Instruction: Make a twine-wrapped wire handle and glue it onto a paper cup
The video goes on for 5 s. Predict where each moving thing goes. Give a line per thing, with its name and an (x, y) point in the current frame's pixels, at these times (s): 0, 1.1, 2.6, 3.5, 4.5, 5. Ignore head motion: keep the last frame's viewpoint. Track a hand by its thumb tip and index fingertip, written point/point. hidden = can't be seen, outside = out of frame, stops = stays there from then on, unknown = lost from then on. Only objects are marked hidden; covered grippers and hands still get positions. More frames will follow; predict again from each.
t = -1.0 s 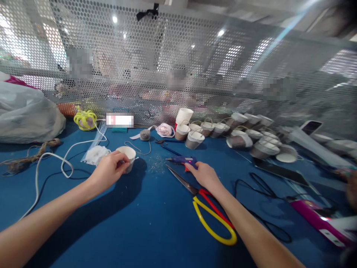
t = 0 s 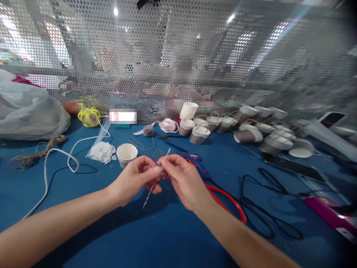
thin silver wire: (156, 179) (179, 177) (153, 162) (153, 164) (153, 165) (155, 168)
left hand: (162, 166)/(154, 170) (141, 141)/(143, 145) (149, 162)/(147, 165) (148, 162)/(146, 165) (147, 162)/(146, 164) (149, 167)/(148, 171)
right hand: (163, 160)/(163, 163) (176, 159)/(177, 164) (161, 161)/(159, 163) (157, 166)/(156, 168) (158, 168)/(159, 175) (161, 168)/(160, 173)

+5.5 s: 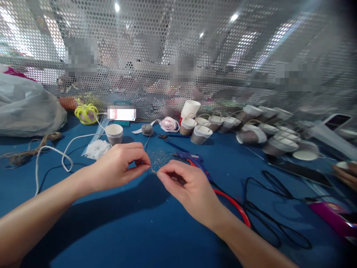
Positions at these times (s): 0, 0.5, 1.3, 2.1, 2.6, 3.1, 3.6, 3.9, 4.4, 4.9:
thin silver wire: (153, 170) (156, 171) (158, 171) (160, 173) (151, 183) (161, 170) (156, 173) (161, 169) (158, 172) (154, 180)
left hand: (146, 165)/(146, 169) (148, 171)/(149, 177) (152, 174)/(154, 177) (158, 177)/(155, 183) (151, 172)/(149, 176) (159, 177)/(157, 182) (155, 169)/(149, 175) (156, 177)/(157, 182) (153, 171)/(151, 176) (153, 169)/(151, 173)
right hand: (160, 173)/(159, 180) (161, 170)/(159, 176) (164, 167)/(162, 172) (164, 167)/(163, 172) (158, 184)/(158, 191) (165, 165)/(163, 170) (161, 174)/(160, 180) (166, 166)/(165, 171) (163, 170)/(163, 176) (162, 180)/(162, 188)

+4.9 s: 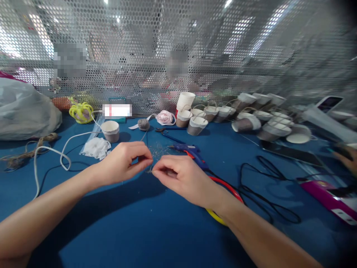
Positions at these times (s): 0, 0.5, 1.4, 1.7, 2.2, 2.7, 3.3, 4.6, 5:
thin silver wire: (151, 171) (157, 161) (152, 170) (158, 161) (156, 163) (152, 170) (156, 165) (157, 159) (152, 165)
left hand: (149, 160)/(148, 165) (152, 165)/(154, 170) (151, 160)/(149, 165) (154, 166)/(154, 171) (154, 161)/(150, 166) (152, 161)/(151, 166) (153, 161)/(153, 165) (156, 163)/(153, 169) (150, 159)/(149, 163)
right hand: (158, 170)/(159, 178) (163, 161)/(160, 167) (158, 172)/(159, 179) (163, 158)/(162, 162) (159, 164)/(159, 169) (160, 171)/(159, 178) (159, 168)/(159, 176) (162, 156)/(159, 158) (157, 168)/(153, 173)

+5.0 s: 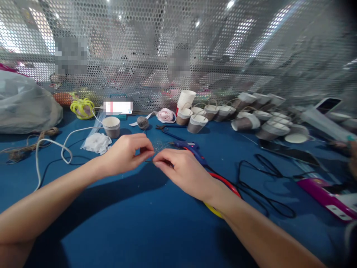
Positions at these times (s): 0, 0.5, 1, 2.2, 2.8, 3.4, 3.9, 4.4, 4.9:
thin silver wire: (153, 159) (159, 145) (157, 146) (135, 181) (147, 154) (128, 176) (146, 166) (148, 167) (145, 156)
left hand: (151, 153)/(150, 157) (159, 148)/(158, 150) (160, 146)/(156, 152) (149, 157)/(144, 160) (141, 156)/(140, 163) (148, 159)/(143, 162) (147, 168)/(140, 170) (144, 169)/(141, 172) (141, 158)/(139, 162)
right hand: (158, 161)/(154, 167) (161, 146)/(162, 148) (158, 150)/(160, 146) (159, 145)/(147, 153) (154, 151)/(146, 157) (156, 158)/(148, 155) (152, 167)/(150, 166) (150, 165)/(153, 169) (150, 166)/(144, 155)

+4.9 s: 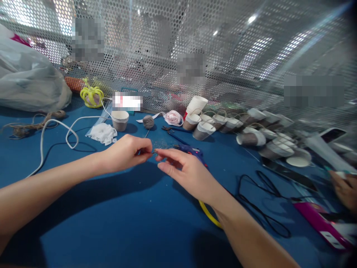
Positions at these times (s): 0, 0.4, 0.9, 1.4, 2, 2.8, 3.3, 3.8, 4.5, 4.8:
thin silver wire: (153, 153) (155, 158) (134, 169) (136, 171) (133, 175) (138, 177) (134, 179) (136, 176) (137, 180) (138, 180)
left hand: (149, 154)/(146, 158) (151, 160)/(148, 163) (156, 159)/(149, 161) (158, 165)/(151, 166) (156, 167)/(151, 170) (160, 167)/(153, 169) (160, 166)/(152, 167) (160, 165)/(153, 168) (161, 163)/(153, 166) (162, 163)/(155, 166)
right hand: (158, 163)/(152, 152) (165, 160)/(158, 159) (169, 149)/(177, 165) (161, 155)/(161, 163) (158, 157)/(161, 164) (160, 157)/(163, 165) (162, 156)/(161, 164) (163, 151)/(162, 162) (159, 159)/(161, 162) (160, 157)/(161, 160)

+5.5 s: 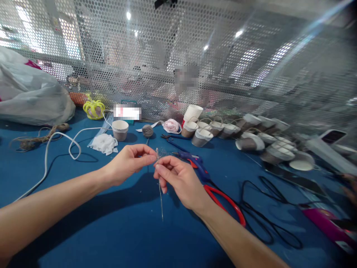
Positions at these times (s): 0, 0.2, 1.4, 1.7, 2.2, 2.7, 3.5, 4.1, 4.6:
thin silver wire: (160, 184) (160, 184) (147, 187) (145, 192) (145, 191) (146, 195) (146, 194) (145, 199) (143, 201)
left hand: (160, 156)/(154, 159) (160, 156)/(153, 159) (161, 176)/(156, 174) (160, 171)/(157, 173) (160, 165)/(154, 166) (164, 170)/(156, 170) (163, 174)/(155, 177) (160, 178)/(151, 179) (156, 180)/(152, 182)
right hand: (156, 166)/(156, 168) (156, 166)/(156, 168) (157, 165)/(161, 170) (161, 163)/(164, 168) (160, 163)/(164, 168) (158, 166)/(162, 170) (157, 162)/(165, 170) (152, 169)/(156, 173) (150, 170)/(159, 176)

